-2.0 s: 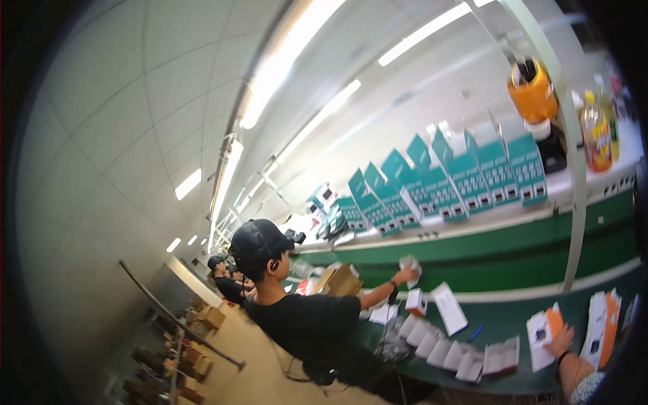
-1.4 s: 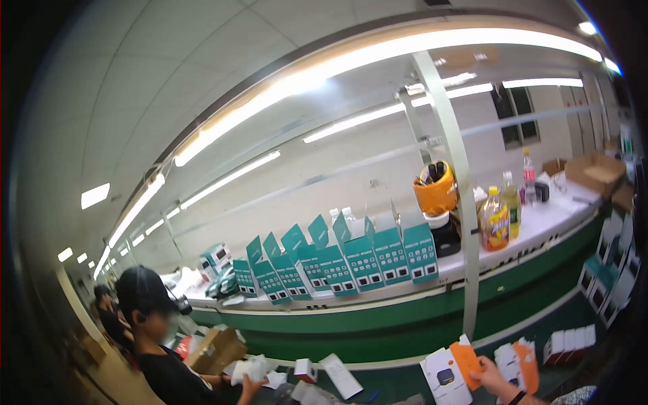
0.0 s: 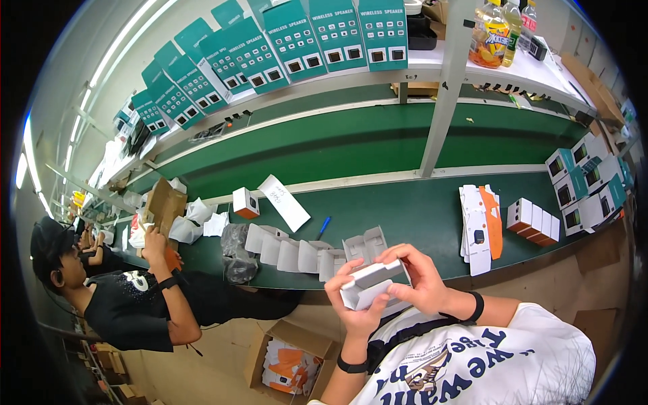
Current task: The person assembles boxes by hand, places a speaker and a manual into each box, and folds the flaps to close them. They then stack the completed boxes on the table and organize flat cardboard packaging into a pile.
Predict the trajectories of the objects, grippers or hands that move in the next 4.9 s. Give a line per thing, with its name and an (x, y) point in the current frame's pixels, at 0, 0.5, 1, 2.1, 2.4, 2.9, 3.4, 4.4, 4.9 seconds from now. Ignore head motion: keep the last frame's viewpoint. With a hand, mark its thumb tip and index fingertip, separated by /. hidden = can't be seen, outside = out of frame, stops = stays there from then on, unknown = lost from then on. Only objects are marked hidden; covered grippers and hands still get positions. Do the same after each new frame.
white and orange speaker box: (375, 283) (390, 282) (391, 271) (407, 266) (424, 221) (397, 237) stops
white and orange speaker box: hidden hidden (481, 229) (481, 229) (481, 229) (481, 229) (479, 245) (472, 241) (475, 241)
left hand: (387, 293)/(344, 272) (353, 293)/(366, 288) (397, 295)/(373, 276) (423, 309)/(417, 302) (386, 300)/(372, 288) (350, 338)/(347, 339) (362, 302)/(358, 300) (400, 284)/(399, 280) (399, 285)/(398, 281)
right hand: (390, 286)/(393, 261) (397, 265)/(399, 265) (385, 294)/(411, 269) (413, 258)/(392, 256) (426, 249)/(431, 215) (401, 260)/(408, 241) (466, 239)/(493, 221) (475, 233)/(488, 227) (464, 233)/(485, 224)

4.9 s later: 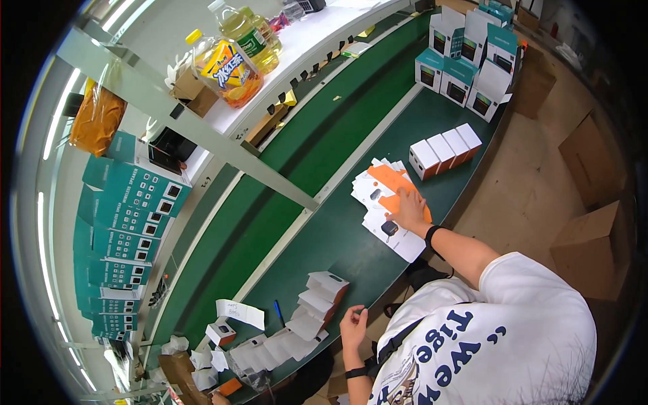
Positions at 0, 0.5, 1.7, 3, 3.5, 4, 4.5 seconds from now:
white and orange speaker box: (397, 225) (397, 223) (374, 228) outside outside outside (281, 394)
right hand: (388, 219)/(401, 194) (392, 212)/(403, 197) (392, 199)/(396, 193) (322, 393)/(312, 376) (315, 395)/(312, 386) (309, 384)/(323, 371) (319, 379)/(324, 361)

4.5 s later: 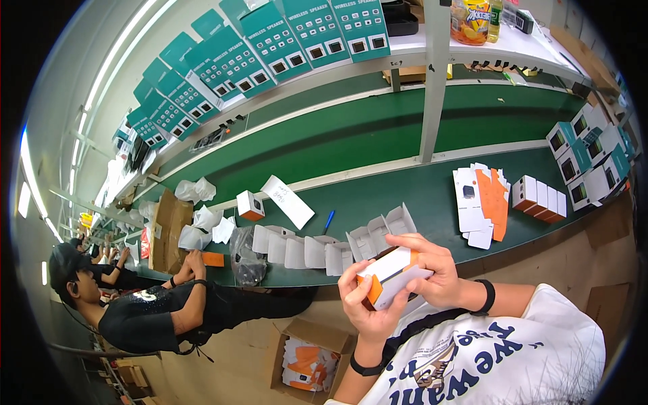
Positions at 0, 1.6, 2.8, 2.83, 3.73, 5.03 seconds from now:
white and orange speaker box: (392, 276) (383, 270) (407, 230) (406, 230) hidden (426, 218)
white and orange speaker box: hidden (477, 199) (477, 199) (477, 199) (435, 231) (350, 312)
left hand: (408, 288)/(368, 281) (411, 278)/(400, 291) (379, 310)/(375, 309) (381, 310)/(376, 309) (436, 239)/(426, 218) (374, 303)/(341, 309)
right hand: (409, 288)/(408, 277) (398, 261)/(382, 232) (419, 248)/(429, 219) (421, 248)/(428, 221) (463, 217)/(465, 180) (363, 304)/(363, 294)

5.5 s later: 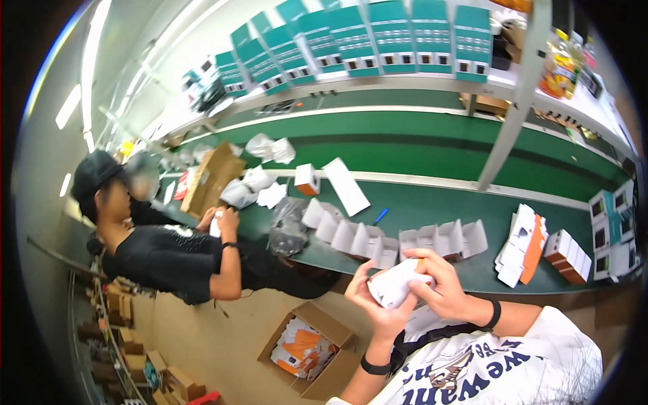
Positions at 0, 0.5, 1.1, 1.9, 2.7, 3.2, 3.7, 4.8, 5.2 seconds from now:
white and orange speaker box: (399, 285) (430, 266) (455, 255) (485, 228) (490, 223) stops
white and orange speaker box: (521, 245) (521, 245) (521, 245) (521, 245) (523, 246) (520, 242) (445, 273) (427, 280) (425, 279)
left hand: (419, 286)/(381, 278) (437, 282)/(403, 283) (450, 287)/(430, 290) (411, 307)/(407, 307) (437, 293)/(433, 292) (466, 270)/(464, 255) (435, 270)/(437, 258) (442, 292)/(406, 275) (439, 285)/(404, 278)
right hand: (410, 287)/(418, 277) (426, 270)/(428, 243) (450, 253)/(432, 241) (477, 259)/(489, 247) (522, 241)/(541, 220) (530, 228)/(544, 205) (455, 260)/(468, 228) (430, 299)/(439, 267) (432, 298)/(440, 248)

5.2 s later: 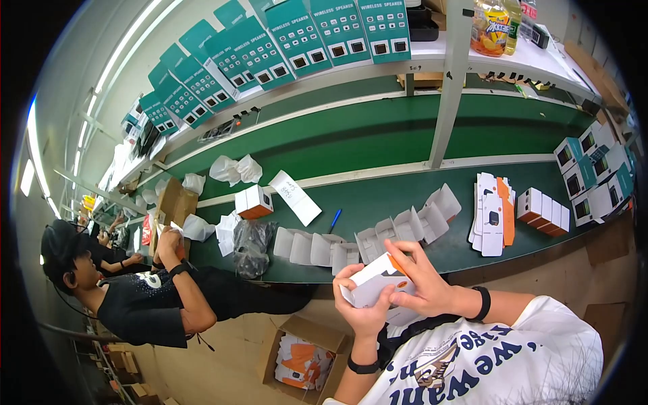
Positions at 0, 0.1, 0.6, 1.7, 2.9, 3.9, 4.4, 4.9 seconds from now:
white and orange speaker box: (378, 285) (383, 286) (394, 274) (373, 283) (301, 360) (271, 339) (261, 330) (253, 316)
speaker in white wrapping: (249, 169) (249, 169) (249, 169) (249, 169) (249, 169) (267, 166) (252, 166) (206, 211)
left hand: (397, 285)/(357, 286) (393, 282)/(356, 284) (394, 285)/(357, 276) (399, 295)/(378, 304) (285, 355)/(297, 340) (272, 335)/(243, 329) (265, 329)/(241, 325) (264, 325)/(231, 310)
right hand: (389, 303)/(385, 249) (390, 298)/(388, 253) (399, 274)/(407, 261) (386, 283)/(368, 255) (301, 367)/(267, 351) (274, 172)/(271, 155) (259, 174)/(256, 157) (215, 209)/(223, 184)

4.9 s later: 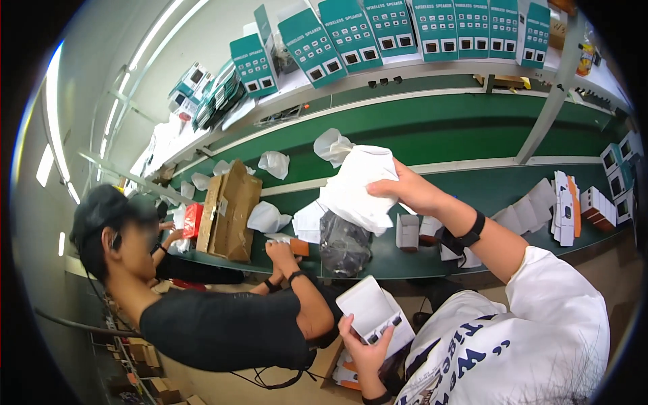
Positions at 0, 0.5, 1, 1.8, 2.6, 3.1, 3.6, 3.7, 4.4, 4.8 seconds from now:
white and orange speaker box: (377, 319) (395, 327) (395, 339) (421, 336) (434, 333) (420, 327) (426, 324) (422, 324) (420, 325) (404, 325)
speaker in white wrapping: (361, 188) (420, 299) (398, 314) (408, 302) (423, 306) (418, 318) (424, 328) (423, 325) (417, 330) (404, 326)
left hand: (390, 328)/(350, 316) (404, 324)/(397, 329) (413, 332)/(387, 334) (432, 329)/(391, 314) (442, 327)/(399, 313) (435, 332)/(394, 322) (442, 337)/(403, 323) (440, 335)/(400, 323) (440, 336)/(399, 324) (417, 337)/(378, 329)
right hand: (368, 187)/(361, 159) (425, 297)/(413, 279) (403, 311)/(411, 281) (420, 316)/(400, 274) (420, 317)/(408, 290) (436, 334)/(407, 311) (446, 337)/(416, 329) (449, 323)/(424, 318) (439, 333)/(426, 332) (411, 296)/(406, 292)

